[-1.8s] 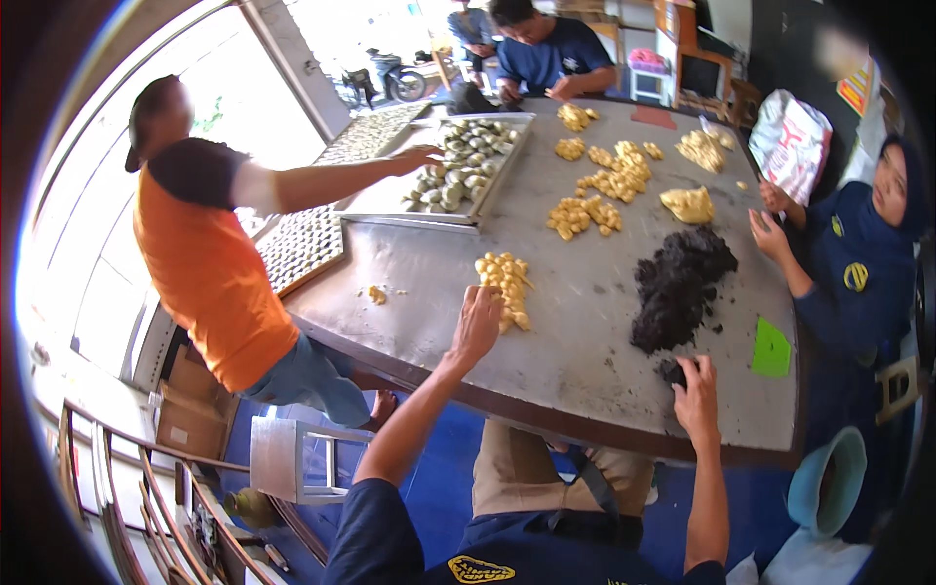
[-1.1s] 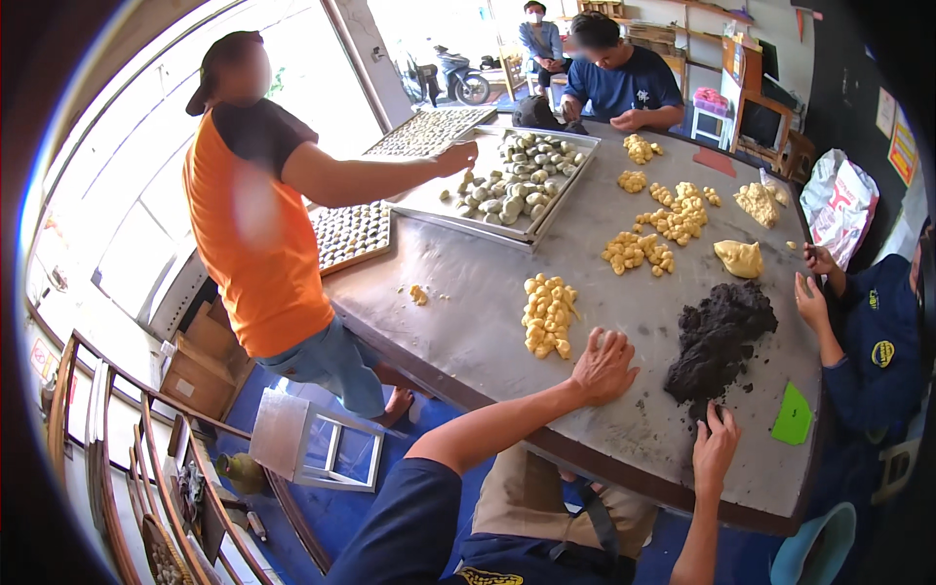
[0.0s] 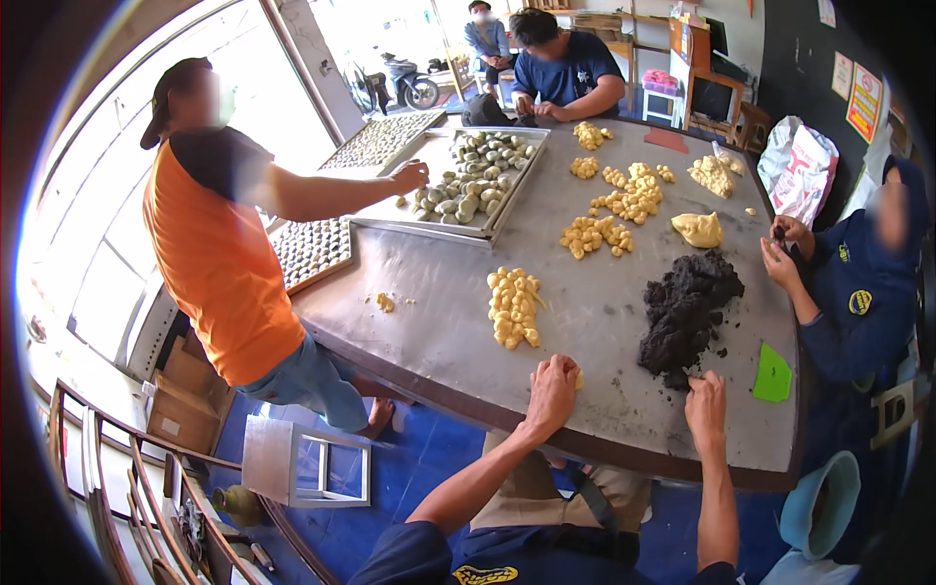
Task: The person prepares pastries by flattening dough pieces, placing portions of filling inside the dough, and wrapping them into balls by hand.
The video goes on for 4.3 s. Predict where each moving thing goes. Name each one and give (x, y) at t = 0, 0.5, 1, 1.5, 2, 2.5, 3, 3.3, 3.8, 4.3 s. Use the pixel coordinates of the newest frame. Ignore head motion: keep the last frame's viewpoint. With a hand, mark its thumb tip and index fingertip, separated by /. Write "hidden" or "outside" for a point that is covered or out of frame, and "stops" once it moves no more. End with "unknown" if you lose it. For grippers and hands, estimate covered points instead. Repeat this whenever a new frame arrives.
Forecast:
yellow dough piece: (578, 380) (608, 382) (595, 390) (606, 394) (600, 384) (587, 384) (574, 384) (575, 384) hidden hidden
lump of dark filling: hidden hidden (605, 390) (634, 378) hidden hidden hidden hidden hidden hidden
left hand: (573, 370)/(569, 364) (602, 366)/(602, 366) (607, 395)/(603, 380) (617, 403)/(613, 383) (613, 376)/(607, 384) (600, 382)/(600, 375) (585, 343)/(576, 342) (583, 348)/(578, 335) (520, 325)/(526, 304) (500, 327)/(498, 325)
right hand: (697, 389)/(694, 373) (676, 413)/(676, 388) (612, 399)/(610, 379) (624, 384)/(628, 367) (655, 368)/(675, 325) (669, 388)/(675, 368) (669, 391)/(676, 371) (667, 391)/(674, 375) (669, 389)/(681, 365) (679, 395)/(687, 373)

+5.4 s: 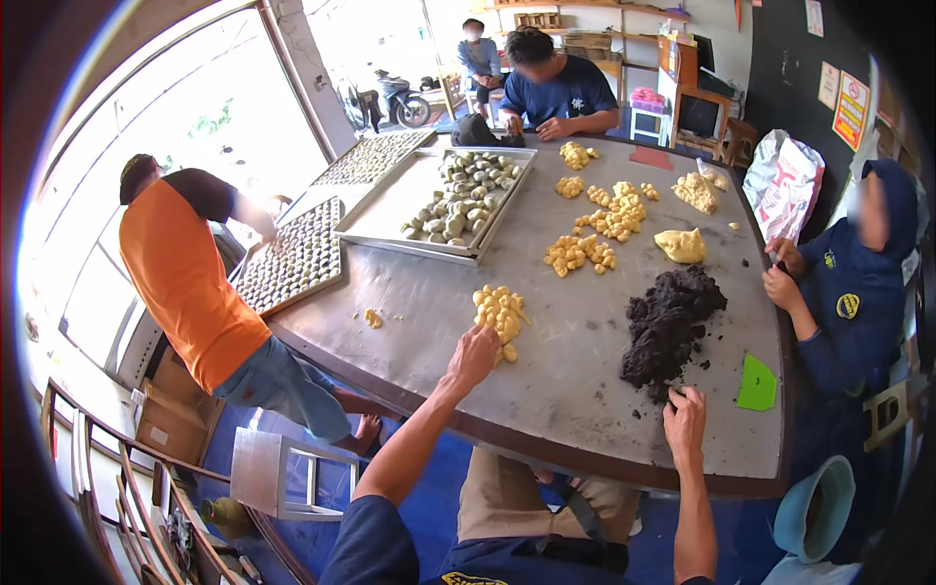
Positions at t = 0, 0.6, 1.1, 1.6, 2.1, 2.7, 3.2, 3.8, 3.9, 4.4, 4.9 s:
yellow dough piece: hidden hidden hidden hidden (572, 404) (575, 406) (586, 421) (576, 392) (574, 393) (560, 397) hidden
lump of dark filling: (676, 396) (677, 400) (689, 396) (670, 403) (639, 407) (593, 413) (609, 401) hidden hidden hidden hidden
lump of dark filling: hidden hidden hidden hidden hidden hidden hidden (676, 379) (660, 393) (688, 400) (673, 396)
left hand: (496, 336)/(492, 331) (558, 392)/(555, 382) (574, 368)/(570, 353) (563, 373)/(558, 362) (567, 390)/(567, 384) (588, 416)/(588, 403) (601, 424)/(601, 411) (583, 389)/(587, 395) (583, 395)/(584, 397) (555, 367)/(554, 365) (551, 389)/(557, 376)
right hand: (670, 406)/(673, 385) (678, 406)/(680, 387) (688, 414)/(693, 386) (674, 420)/(669, 402) (631, 426)/(630, 401) (594, 416)/(597, 398) (597, 411)/(605, 384) (677, 387)/(676, 375) (669, 397)/(666, 386) (684, 409)/(684, 395) (666, 408)/(667, 395)

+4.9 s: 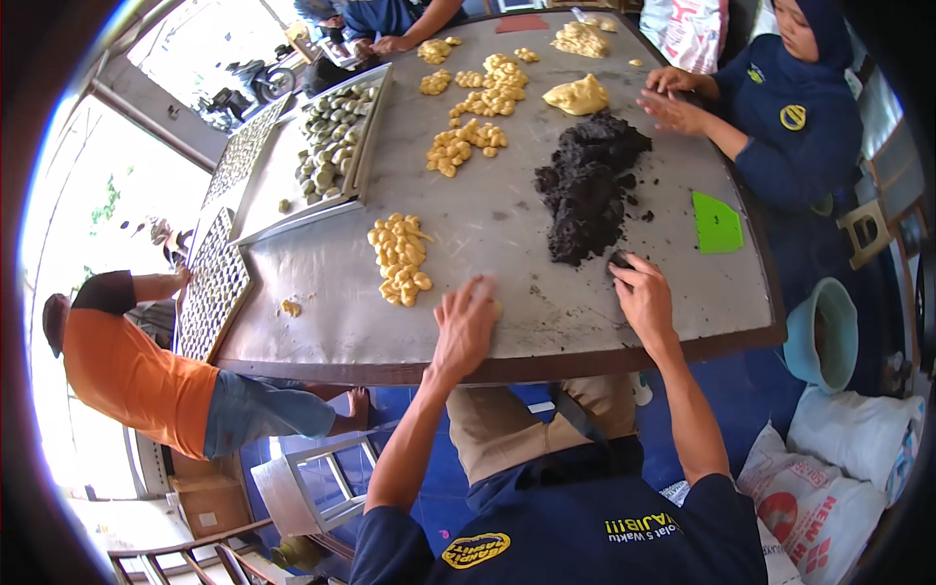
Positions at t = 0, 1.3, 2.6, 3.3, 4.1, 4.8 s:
yellow dough piece: hidden hidden hidden (488, 307) (530, 301) (518, 314)
lump of dark filling: (620, 262) (610, 253) hidden (575, 281) (536, 306) hidden
left hand: (479, 302)/(480, 285) (434, 256)/(432, 253) (506, 266)/(489, 247) (482, 297)/(477, 291) (537, 310)/(528, 292) (541, 303)/(534, 300)
right hand: (618, 277)/(613, 263) (613, 267)/(605, 249) (648, 275)/(643, 246) (590, 299)/(577, 288) (542, 315)/(533, 294) (568, 272)/(579, 235)

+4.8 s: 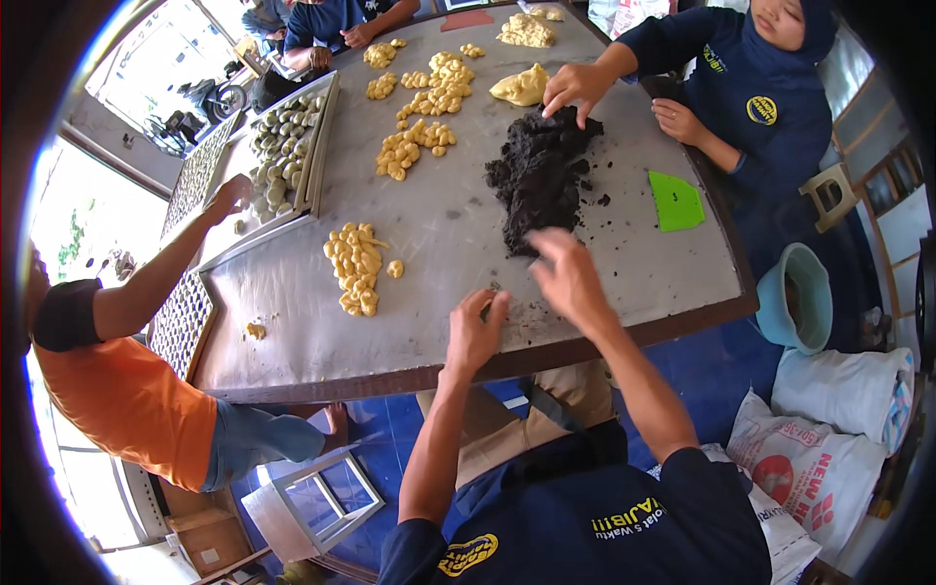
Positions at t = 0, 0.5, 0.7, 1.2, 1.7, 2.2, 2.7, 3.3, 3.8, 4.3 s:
yellow dough piece: (487, 310) (474, 310) (468, 311) (454, 311) (422, 307) hidden hidden hidden hidden hidden
yellow dough piece: (395, 269) (395, 269) (395, 269) (395, 269) (395, 269) hidden hidden hidden (452, 307) (444, 303)
lump of dark filling: hidden hidden hidden (573, 242) (576, 246) (572, 248) (573, 247) (593, 262) (609, 240) (536, 268)
left hand: (509, 297)/(502, 294) (470, 295)/(477, 298) (476, 301)/(475, 295) (439, 251)/(434, 254) (413, 308)/(405, 282) (420, 282)/(423, 270) (466, 247)/(449, 240) (454, 267)/(443, 256) (437, 297)/(436, 292) (435, 296)/(436, 288)
right hand: (534, 263)/(542, 225) (563, 240)/(568, 209) (576, 265)/(572, 230) (584, 252)/(576, 237) (585, 257)/(580, 240) (578, 257)/(571, 229) (577, 256)/(576, 227) (607, 276)/(593, 246) (619, 262)/(605, 236) (553, 291)/(533, 273)

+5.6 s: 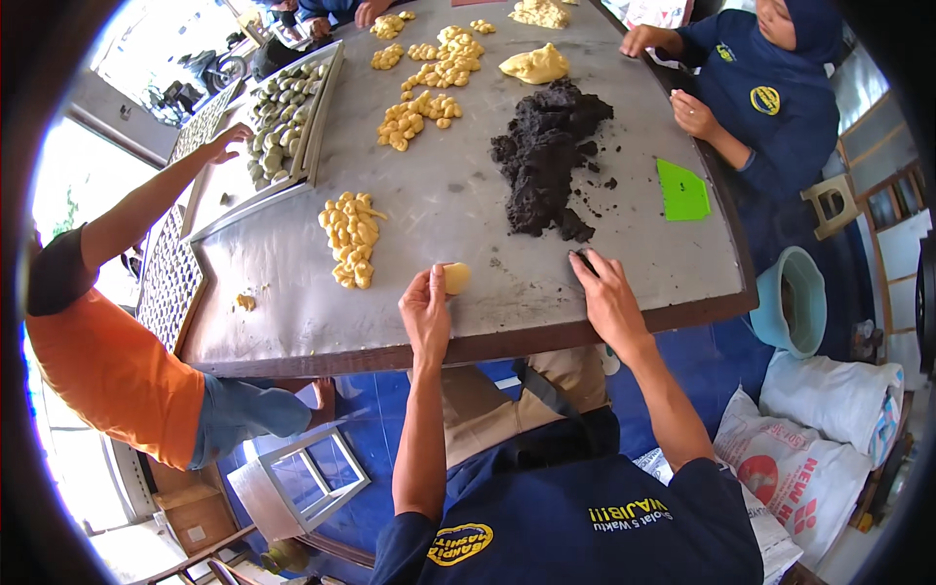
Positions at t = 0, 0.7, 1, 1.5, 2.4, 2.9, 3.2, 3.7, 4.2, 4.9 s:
yellow dough piece: (455, 278) (493, 289) (490, 299) hidden hidden hidden (449, 289) hidden hidden hidden
lump of dark filling: (582, 260) (504, 290) (516, 277) hidden hidden hidden hidden hidden hidden hidden
lump of dark filling: hidden hidden hidden hidden (573, 210) (592, 218) (578, 217) (575, 217) (582, 222) (598, 241)
left hand: (437, 263)/(449, 266) (506, 295)/(496, 274) (512, 299)/(506, 277) (476, 266)/(492, 286) (460, 277)/(457, 273) (431, 228)/(419, 229) (444, 279)/(441, 260) (343, 279)/(331, 264) (348, 234)/(351, 235) (376, 310)/(375, 283)
right hand: (593, 281)/(576, 252) (512, 295)/(503, 276) (506, 294)/(507, 257) (570, 237)/(562, 215) (589, 216)/(575, 202) (601, 219)/(594, 202) (587, 224)/(581, 195) (583, 226)/(581, 195) (589, 230)/(586, 207) (605, 258)/(595, 234)

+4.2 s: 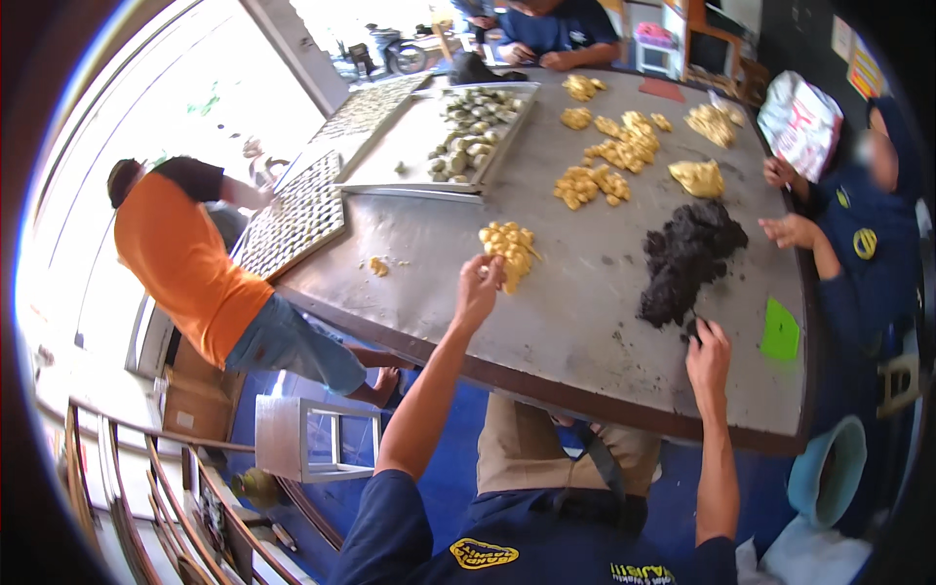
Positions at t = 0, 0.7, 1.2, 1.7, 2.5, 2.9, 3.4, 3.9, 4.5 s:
yellow dough piece: hidden hidden hidden hidden (612, 326) (636, 328) hidden hidden hidden
lump of dark filling: (693, 329) (701, 349) (697, 370) (699, 351) (682, 344) (652, 347) (611, 350) (599, 352) (621, 341)
left hand: (505, 258)/(505, 260) (501, 331)/(511, 308) (593, 300)/(581, 289) (602, 306)/(597, 288) (612, 323)/(607, 309) (626, 329)/(629, 324) (610, 355)/(609, 334) (609, 354)/(607, 333) (617, 361)/(612, 345)
right hand: (697, 338)/(701, 318) (701, 366)/(701, 343) (692, 377)/(694, 361) (696, 363)/(704, 336) (682, 361)/(682, 329) (638, 344)/(639, 323) (617, 352)/(615, 334) (611, 348)/(606, 337) (615, 352)/(624, 325)

